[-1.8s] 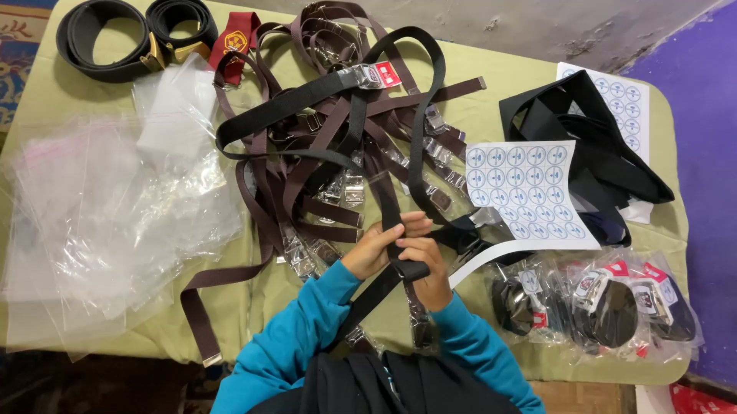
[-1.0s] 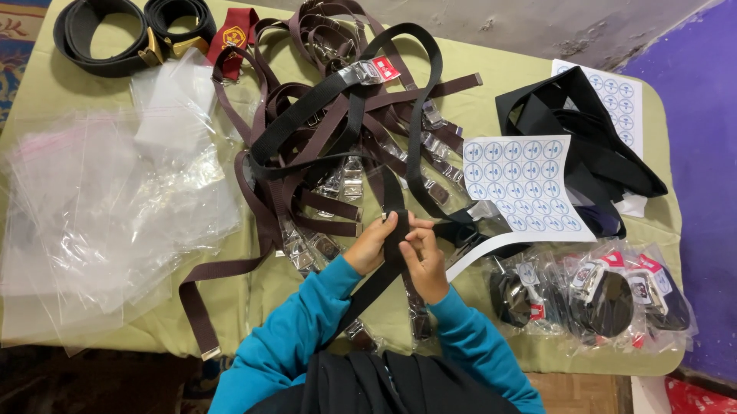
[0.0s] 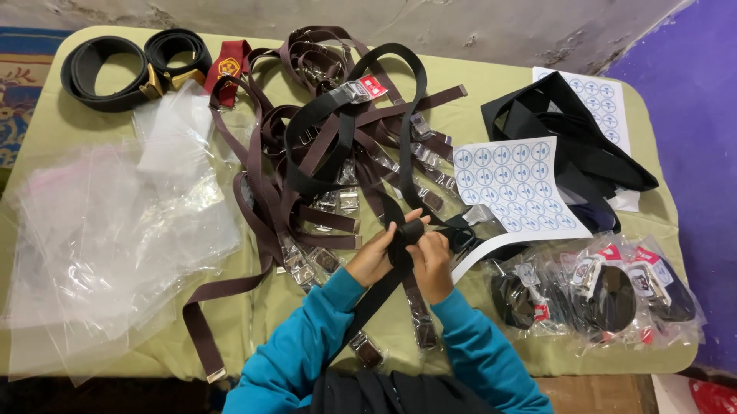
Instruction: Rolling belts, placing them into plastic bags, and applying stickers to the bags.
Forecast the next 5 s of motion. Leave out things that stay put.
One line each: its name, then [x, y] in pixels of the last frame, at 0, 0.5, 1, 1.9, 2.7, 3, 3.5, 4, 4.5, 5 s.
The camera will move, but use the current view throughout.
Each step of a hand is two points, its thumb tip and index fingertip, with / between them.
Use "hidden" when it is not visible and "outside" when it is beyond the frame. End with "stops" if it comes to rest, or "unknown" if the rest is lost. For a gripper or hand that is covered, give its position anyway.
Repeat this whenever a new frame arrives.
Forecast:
black belt with silver buckle and red tag: [374, 195] [385, 200] [391, 205] [383, 201] [395, 197] [381, 203] [380, 202] [381, 205] [387, 200] [386, 199]
left hand: [398, 221]/[421, 210] [404, 221]/[421, 220] [403, 220]/[422, 217] [392, 220]/[402, 208] [396, 219]/[409, 211] [380, 212]/[404, 208] [375, 209]/[396, 214] [367, 219]/[401, 217] [365, 214]/[401, 219] [367, 212]/[401, 219]
right hand: [407, 246]/[412, 248] [410, 243]/[410, 240] [410, 242]/[410, 224] [413, 247]/[430, 221] [407, 249]/[414, 212] [397, 259]/[397, 249] [406, 261]/[403, 243] [411, 251]/[395, 244] [399, 251]/[387, 237] [396, 256]/[398, 231]

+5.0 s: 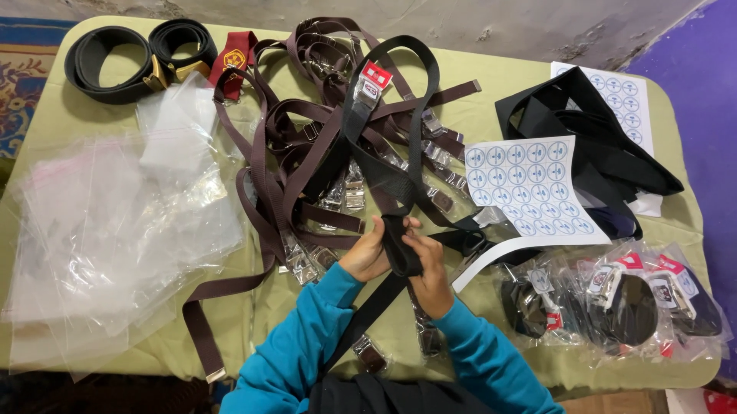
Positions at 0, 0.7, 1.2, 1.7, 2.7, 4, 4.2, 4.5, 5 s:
black belt with silver buckle and red tag: [394, 201] [408, 213] [403, 212] [395, 211] [386, 206] [397, 214] stops
left hand: [375, 214]/[409, 222] [418, 240]/[440, 226] [405, 235]/[435, 224] [404, 232]/[421, 216] [383, 208]/[407, 227] [388, 211]/[418, 213] [385, 210]/[416, 211] [371, 227]/[419, 215] [389, 211]/[411, 212]
right hand: [403, 261]/[406, 235] [446, 258]/[432, 240] [429, 259]/[416, 251] [407, 267]/[412, 245] [389, 275]/[401, 237] [409, 258]/[423, 227] [410, 258]/[420, 227] [408, 259]/[421, 229] [424, 256]/[416, 232]

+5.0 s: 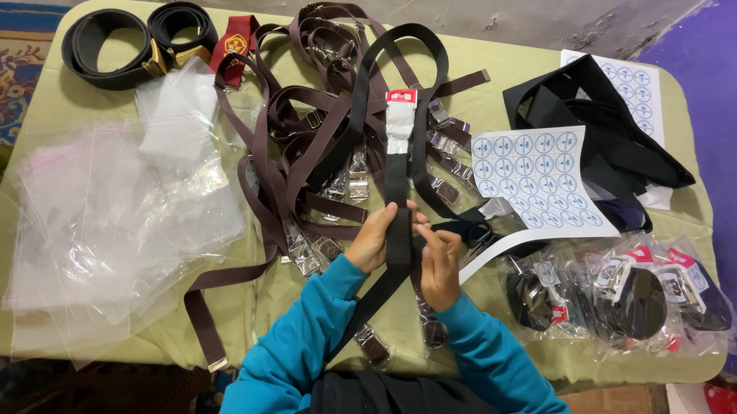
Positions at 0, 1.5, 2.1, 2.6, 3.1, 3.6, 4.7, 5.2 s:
black belt with silver buckle and red tag: [398, 207] [418, 210] [416, 208] [423, 219] [428, 235] [435, 234] [407, 227] [403, 233]
left hand: [395, 202]/[417, 203] [425, 227]/[431, 228] [417, 214]/[433, 218] [419, 221]/[437, 227] [406, 211]/[423, 209] [423, 257]/[433, 216] [402, 215]/[417, 201] [398, 223]/[414, 203]
right hand: [429, 248]/[421, 224] [425, 239]/[420, 236] [434, 232]/[420, 221] [435, 237]/[427, 225] [434, 243]/[438, 225] [431, 247]/[472, 223] [409, 250]/[421, 233] [404, 254]/[414, 252]

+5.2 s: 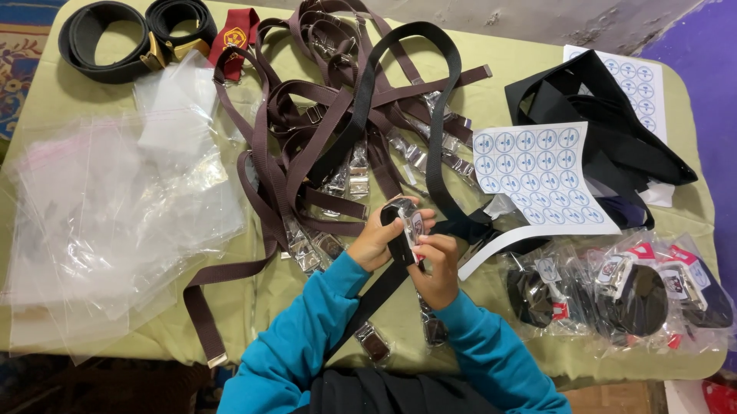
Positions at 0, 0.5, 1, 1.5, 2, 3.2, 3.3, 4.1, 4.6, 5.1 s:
black belt with silver buckle and red tag: [404, 229] [400, 228] [412, 233] [421, 242] [425, 243] [418, 245] [418, 245] [431, 255] [432, 254] [440, 256]
clear plastic bag: hidden hidden hidden hidden [174, 143] [184, 132] [186, 130] [374, 173] stops
left hand: [400, 219]/[416, 199] [403, 225]/[415, 200] [425, 256]/[430, 215] [410, 239]/[439, 207] [419, 232]/[427, 191] [222, 163]/[165, 160] [227, 156]/[172, 159] [375, 195]/[380, 194] [371, 188]/[373, 195] [378, 192]/[379, 194]
right hand: [405, 250]/[416, 249] [396, 258]/[412, 241] [433, 239]/[422, 224] [446, 240]/[411, 237] [451, 237]/[424, 229] [437, 243]/[416, 232] [437, 243]/[415, 232] [448, 246]/[446, 225] [453, 247]/[429, 233] [464, 244]/[440, 243]

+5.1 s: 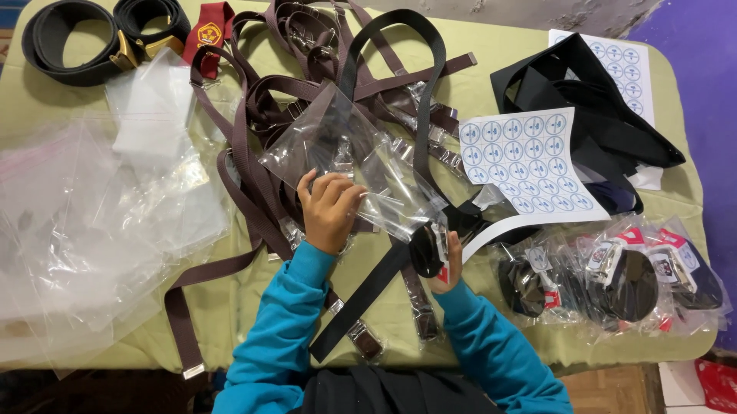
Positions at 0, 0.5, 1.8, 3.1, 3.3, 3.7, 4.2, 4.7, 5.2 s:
black belt with silver buckle and red tag: [430, 250] [407, 242] [411, 244] [414, 222] [419, 221] [418, 217] [411, 218] [405, 208] [411, 210]
clear plastic bag: [351, 167] [341, 151] [339, 154] [371, 159] [391, 152] [400, 153] [415, 164] [402, 151] [412, 165]
left hand: [363, 188]/[363, 189] [370, 192]/[371, 182] [377, 203]/[378, 205] [411, 259]/[429, 241] [404, 225]/[394, 210] [403, 224]/[359, 170] [414, 254]/[406, 186] [413, 239]/[397, 184] [422, 248]/[405, 188]
right hand: [454, 237]/[429, 236] [425, 227]/[400, 225] [435, 237]/[409, 228] [430, 234]/[414, 221] [433, 222]/[420, 206] [425, 226]/[421, 208] [455, 234]/[414, 202] [415, 235]/[413, 218] [426, 222]/[420, 224]

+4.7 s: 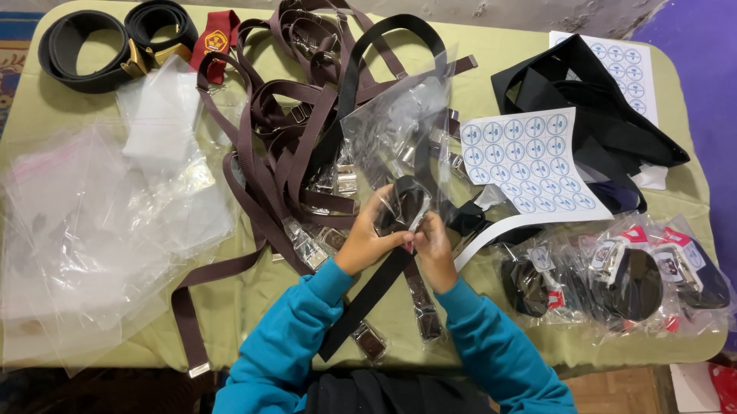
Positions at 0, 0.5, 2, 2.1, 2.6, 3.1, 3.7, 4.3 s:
clear plastic bag: [401, 149] [411, 162] [413, 189] [415, 189] [408, 195] [413, 204] [421, 214] [403, 212]
left hand: [413, 237]/[397, 183] [422, 246]/[405, 187] [410, 264]/[412, 208] [408, 266]/[413, 210] [410, 236]/[384, 168] [419, 259]/[413, 196] [412, 271]/[412, 193] [397, 227]/[392, 189]
right hand: [415, 234]/[413, 217] [426, 221]/[420, 223] [413, 234]/[426, 210] [414, 233]/[438, 199] [406, 241]/[427, 210] [401, 248]/[403, 222] [403, 240]/[400, 229] [407, 248]/[420, 223]

